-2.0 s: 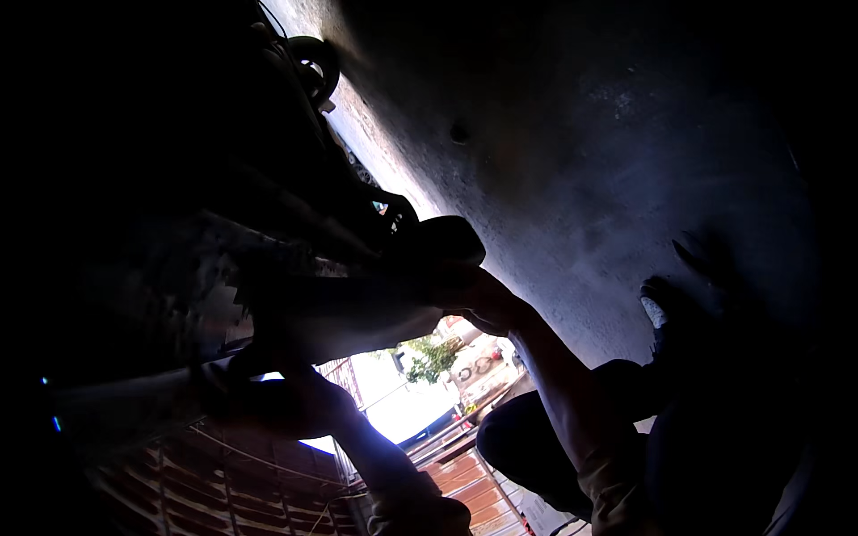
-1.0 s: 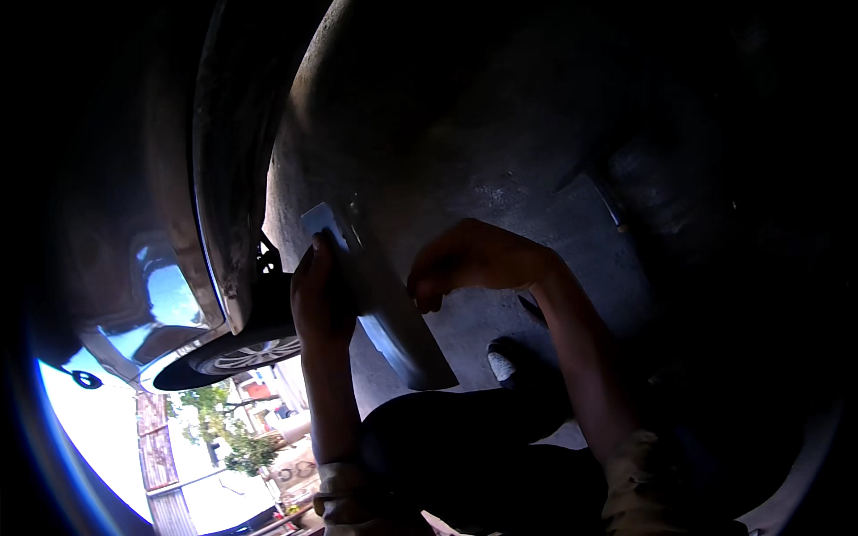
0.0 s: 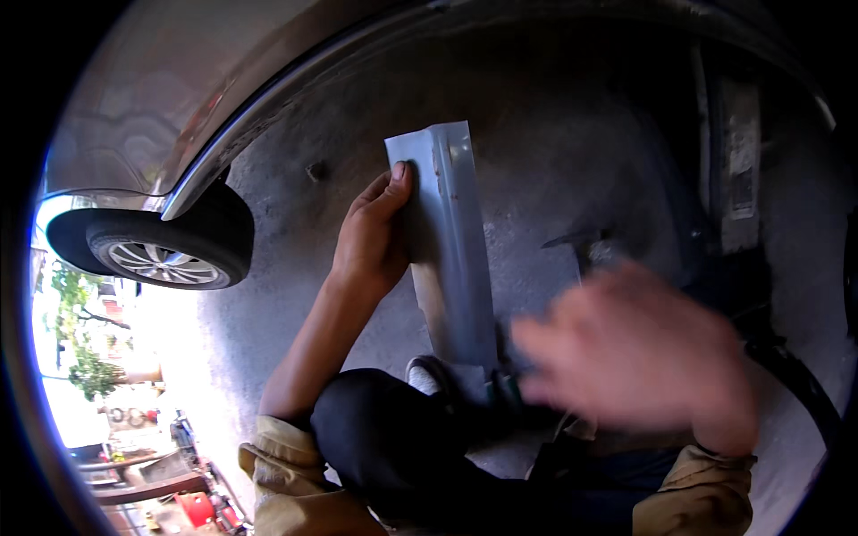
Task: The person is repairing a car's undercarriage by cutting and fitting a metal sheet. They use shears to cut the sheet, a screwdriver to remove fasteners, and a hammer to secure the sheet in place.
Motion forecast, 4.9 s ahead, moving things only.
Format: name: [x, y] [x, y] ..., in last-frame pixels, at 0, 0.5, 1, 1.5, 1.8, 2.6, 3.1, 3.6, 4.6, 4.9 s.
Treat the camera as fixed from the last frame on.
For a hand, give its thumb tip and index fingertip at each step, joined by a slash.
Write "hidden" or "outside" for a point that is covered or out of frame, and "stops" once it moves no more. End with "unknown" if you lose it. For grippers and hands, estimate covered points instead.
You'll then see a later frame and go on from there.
large grey metal sheet: [446, 241] [468, 231] [455, 217] [424, 194] [422, 198] [429, 199] [401, 189] [430, 233] [446, 286] [477, 278]
left hand: [386, 165]/[413, 167] [467, 282]/[476, 263] [469, 255]/[481, 245] [467, 227]/[468, 223] [466, 227]/[467, 224] [472, 238]/[472, 232] [430, 226]/[442, 226] [381, 213]/[414, 205] [442, 284]/[454, 291] [438, 285]/[448, 298]
right hand: [531, 381]/[560, 360] [524, 257]/[504, 253] [522, 252]/[510, 262] [519, 405]/[509, 381] [521, 391]/[511, 378] [516, 355]/[521, 351] [500, 237]/[485, 258] [491, 248]/[480, 244] [498, 269]/[492, 273] [597, 283]/[592, 284]

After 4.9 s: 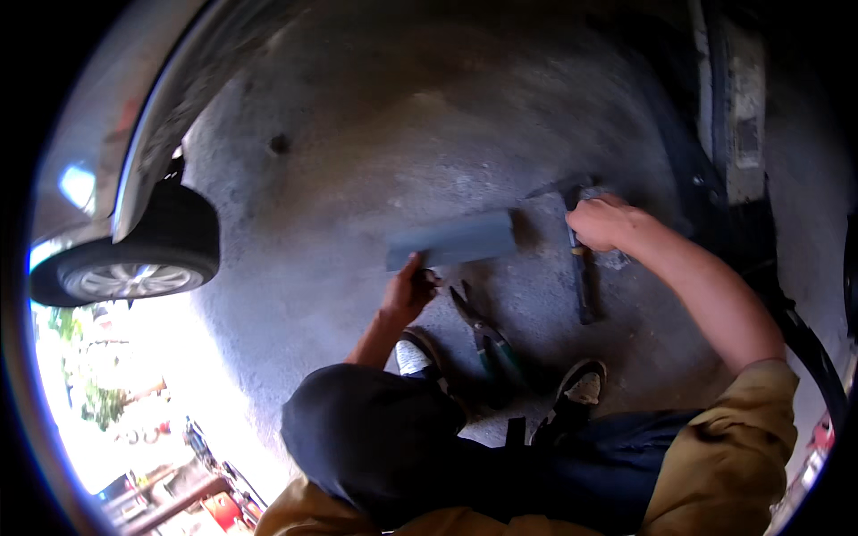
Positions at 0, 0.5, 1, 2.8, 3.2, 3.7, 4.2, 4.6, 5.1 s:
large grey metal sheet: [452, 240] [485, 199] [558, 211] [571, 244] stops
small grey metal strip: hidden hidden hidden hidden [658, 463] [350, 130] [468, 170] [377, 153] [245, 82]
left hand: [411, 253]/[423, 265] [455, 179]/[457, 192] [528, 181]/[509, 192] [583, 488]/[598, 474] [607, 384]/[584, 365] [314, 103]/[346, 104] [423, 123]/[453, 147] [326, 115]/[361, 123] [224, 127]/[257, 122]
right hand: [585, 235]/[579, 236] [617, 359]/[612, 354] outside/[584, 535] unknown

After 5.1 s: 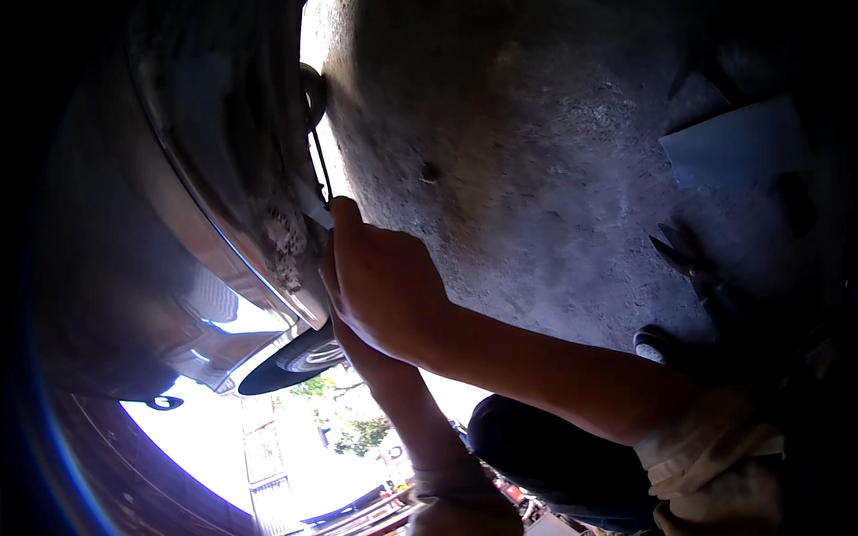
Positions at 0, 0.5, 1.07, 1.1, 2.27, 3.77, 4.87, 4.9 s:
small grey metal strip: [316, 208] [329, 199] [438, 180] [456, 178] [331, 160] [329, 204] [524, 222] [537, 221]
left hand: [336, 240]/[362, 212] [357, 245]/[375, 221] [441, 207]/[445, 192] [455, 203]/[459, 190] [333, 195]/[354, 170] [333, 235]/[349, 226] [523, 233]/[532, 234] [534, 233]/[542, 235]
right hand: [335, 253]/[349, 225] [350, 244]/[362, 218] [546, 265]/[557, 258] [569, 265]/[578, 258] [713, 297]/[716, 269] [707, 276]/[707, 265] [668, 315]/[679, 309] [677, 312]/[688, 307]

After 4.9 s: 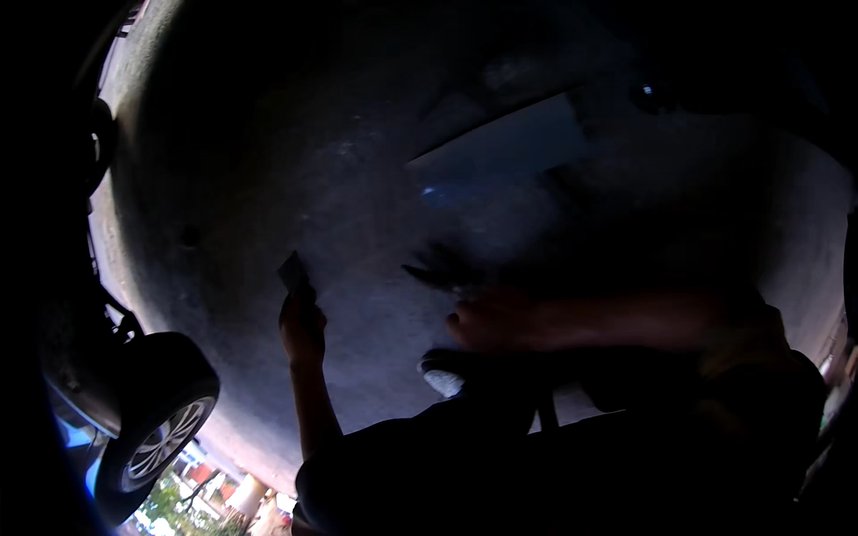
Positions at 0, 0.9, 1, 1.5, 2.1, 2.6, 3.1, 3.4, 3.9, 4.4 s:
small grey metal strip: [294, 276] [373, 241] [392, 245] stops
left hand: [293, 289]/[302, 291] [368, 267]/[371, 290] [365, 304]/[380, 319] [439, 497]/[427, 487] outside outside outside outside outside outside
right hand: [465, 337]/[476, 328] [734, 381]/[747, 364] [731, 392]/[745, 377] [641, 517]/[656, 505] outside [718, 426]/[727, 415] outside outside outside outside

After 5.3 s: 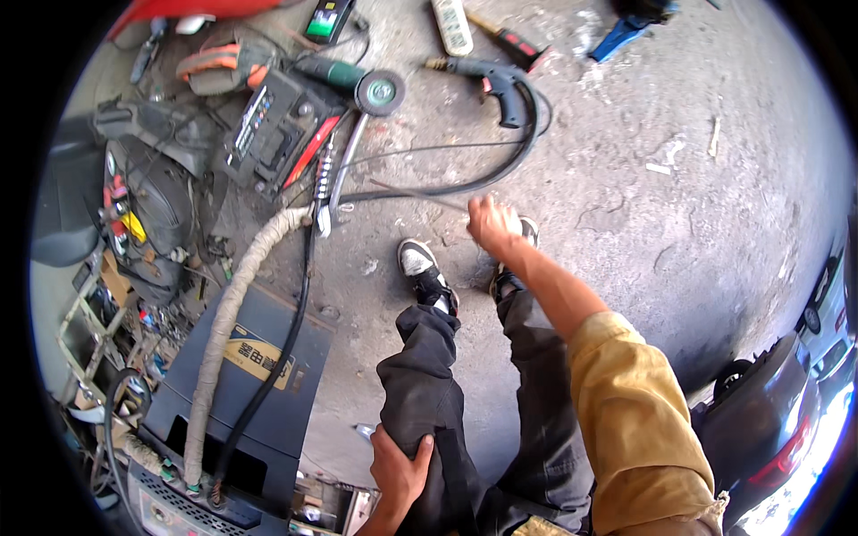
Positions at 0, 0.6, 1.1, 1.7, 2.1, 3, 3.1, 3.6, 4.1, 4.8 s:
long black-handled screwdriver: [445, 202] [529, 507] [473, 487] [502, 497] [513, 500] [603, 459] [606, 453] [604, 444] [598, 454] [608, 457]
left hand: [430, 441]/[385, 426] [367, 400]/[328, 360] [492, 410]/[488, 370] [518, 479]/[524, 466] [542, 478]/[545, 469] [605, 465]/[603, 460] [607, 464]/[604, 460] [604, 466]/[599, 465] [603, 469]/[601, 466] [607, 473]/[603, 473]
right hand: [476, 215]/[479, 210] [479, 478]/[480, 468] [440, 485]/[438, 473] [445, 489]/[446, 483] [501, 516]/[499, 511] [592, 471]/[594, 470] [597, 468]/[598, 465] [575, 463]/[579, 456] [576, 462]/[582, 458] [580, 472]/[585, 467]

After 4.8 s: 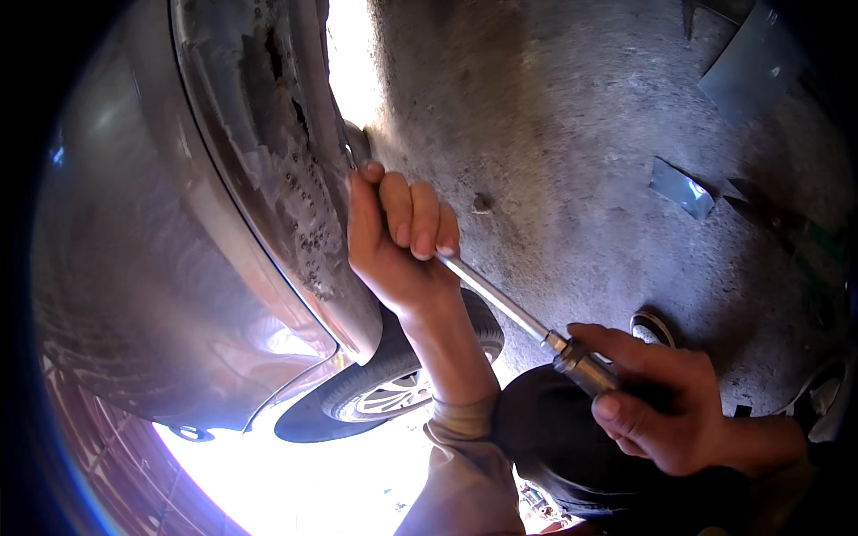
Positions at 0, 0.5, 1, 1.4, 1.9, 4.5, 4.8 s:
long black-handled screwdriver: [476, 281] [471, 277] [370, 106] [226, 106] hidden outside [490, 48]
left hand: [346, 179]/[372, 167] [328, 141]/[337, 142] [303, 134]/[310, 123] [221, 170]/[220, 173] unknown
right hand: [615, 407]/[595, 335] [698, 486]/[642, 280] unknown

